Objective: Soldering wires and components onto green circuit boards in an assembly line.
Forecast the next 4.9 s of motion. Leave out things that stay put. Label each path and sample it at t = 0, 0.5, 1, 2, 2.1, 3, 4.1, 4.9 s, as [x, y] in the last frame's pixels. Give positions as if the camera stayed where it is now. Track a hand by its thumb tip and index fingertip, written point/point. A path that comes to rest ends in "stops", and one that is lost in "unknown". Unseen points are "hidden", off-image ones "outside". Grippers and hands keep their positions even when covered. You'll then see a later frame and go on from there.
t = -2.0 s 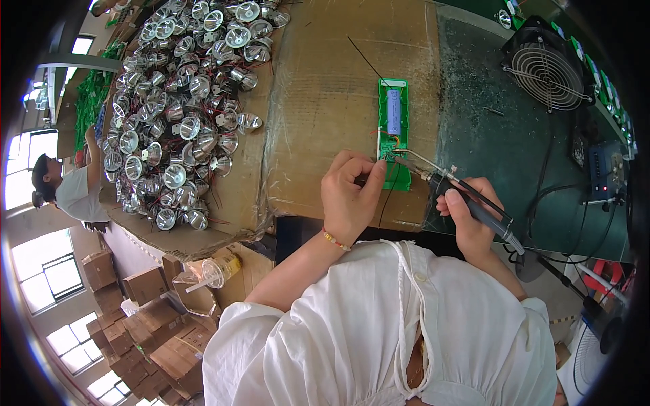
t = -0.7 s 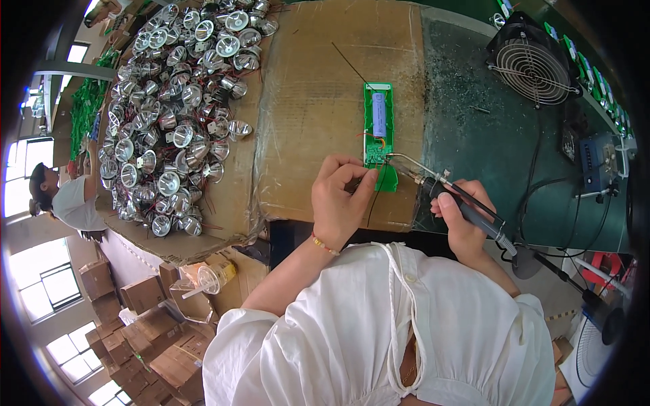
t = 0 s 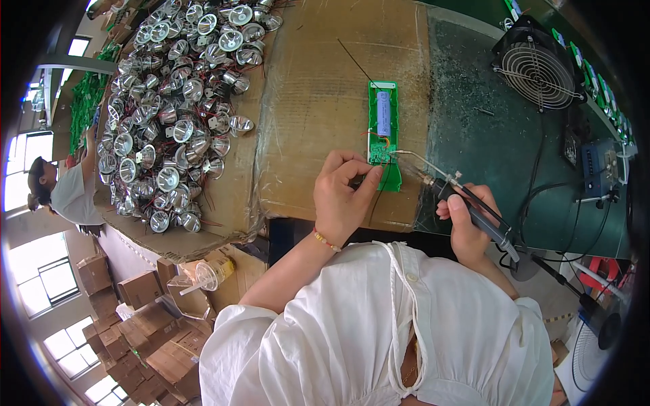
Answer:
soldering iron with solder feed tube: [465, 207] [488, 183] [499, 183] [505, 166] [500, 161] [505, 156] stops
green housing with circuit board and battery: [384, 134] [384, 131] [465, 16] [507, 13] stops
silver LED reflector with wires: hidden [410, 178] [461, 32] outside stops
left hand: [377, 168]/[371, 169] [365, 165]/[362, 159] [443, 20]/[434, 21] [312, 115]/[301, 121] [254, 101]/[238, 109] [325, 127]/[322, 126] [362, 141]/[356, 142] [365, 141]/[358, 143]
right hand: [451, 197]/[456, 193] [478, 173]/[483, 172] [478, 161]/[484, 161] [497, 150]/[495, 150] [492, 144]/[491, 145] stops

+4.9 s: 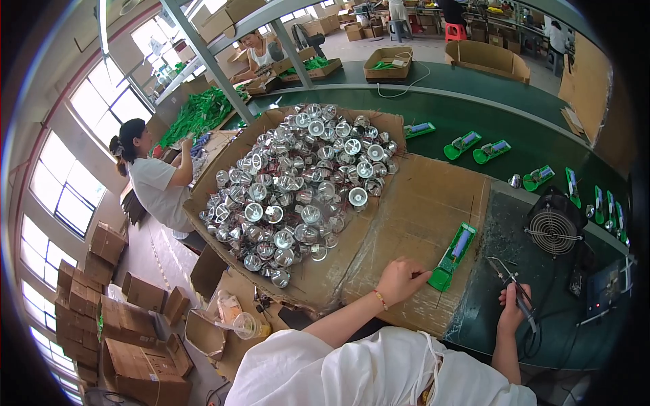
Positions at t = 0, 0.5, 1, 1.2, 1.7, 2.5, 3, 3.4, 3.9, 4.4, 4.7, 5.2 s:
soldering iron with solder feed tube: [518, 294] [520, 295] [519, 296] [519, 299] [487, 314] [488, 312] [487, 309] [484, 309] [489, 310] [488, 312] [486, 315] [500, 306]
right hand: [512, 283]/[511, 286] [512, 282]/[511, 285] [513, 286]/[512, 287] [513, 290]/[513, 289] [476, 303]/[480, 301] [477, 300]/[480, 301] [475, 298]/[479, 299] [473, 296]/[475, 297] [478, 298]/[481, 299] [477, 301]/[480, 302] [474, 303]/[478, 304] [494, 296]/[497, 297]

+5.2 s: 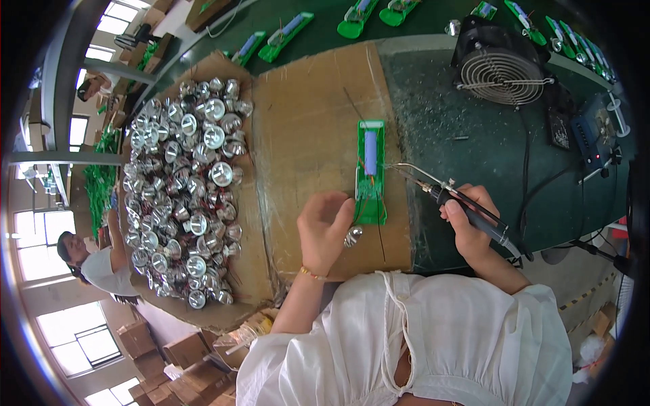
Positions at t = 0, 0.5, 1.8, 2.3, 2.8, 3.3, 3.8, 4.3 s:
soldering iron with solder feed tube: [467, 211] [490, 192] [491, 180] [496, 185] [490, 181] [496, 183] [496, 187] [500, 186]
green housing with circuit board and battery: [371, 172] [329, 43] [354, 13] stops
green housing with circuit board and battery: [400, 9] [400, 9] [400, 9] [400, 9] [400, 9] [400, 9] [400, 9] [374, 179]
green housing with circuit board and battery: [357, 15] [357, 15] [291, 138] stops
silver LED reflector with wires: [352, 236] [323, 91] [332, 39] stops
small white plastic piece: hidden hidden [311, 86] [311, 86] [329, 101] [349, 118] [368, 140] [384, 141]
left hand: [350, 201]/[346, 200] [317, 70]/[315, 81] [338, 197]/[335, 196] [341, 236]/[338, 235] [315, 87]/[312, 87] [342, 116]/[343, 106] [356, 137]/[352, 145] [388, 203]/[380, 167]
right hand: [453, 202]/[458, 198] [474, 181]/[479, 182] [482, 168]/[482, 167] [480, 168]/[480, 168] [479, 170]/[480, 171] [483, 168]/[483, 169] [481, 169]/[482, 170] [488, 171]/[488, 171]

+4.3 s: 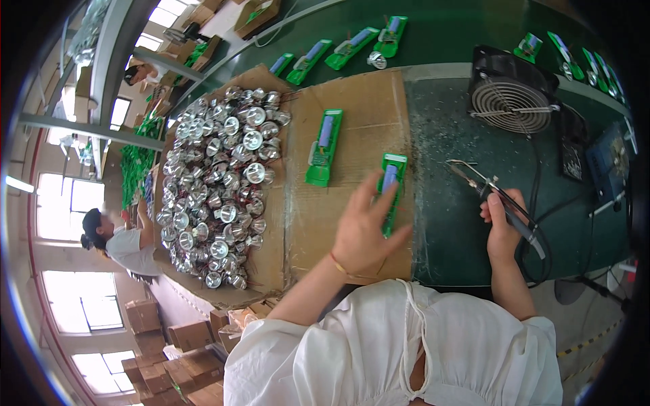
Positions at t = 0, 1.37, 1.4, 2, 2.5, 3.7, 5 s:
soldering iron with solder feed tube: [504, 209] [506, 202] [505, 203] [497, 215] [476, 242] [448, 246] [458, 249]
green housing with circuit board and battery: [389, 193] [361, 196] stops
small white plastic piece: [396, 158] [366, 153] stops
silver LED reflector with wires: hidden [302, 201] [305, 200] [300, 190] [320, 217] hidden [349, 240]
left hand: [396, 214]/[391, 181] [311, 227]/[315, 217] [318, 226]/[325, 216] [298, 207]/[265, 191] [314, 197]/[317, 199] [371, 223]/[369, 222] [367, 225]/[363, 225]
right hand: [492, 193]/[493, 194] [498, 188]/[498, 188] [497, 188]/[497, 188] [485, 203]/[487, 199] [469, 231]/[473, 227] [426, 237]/[436, 233] [440, 239]/[449, 232]

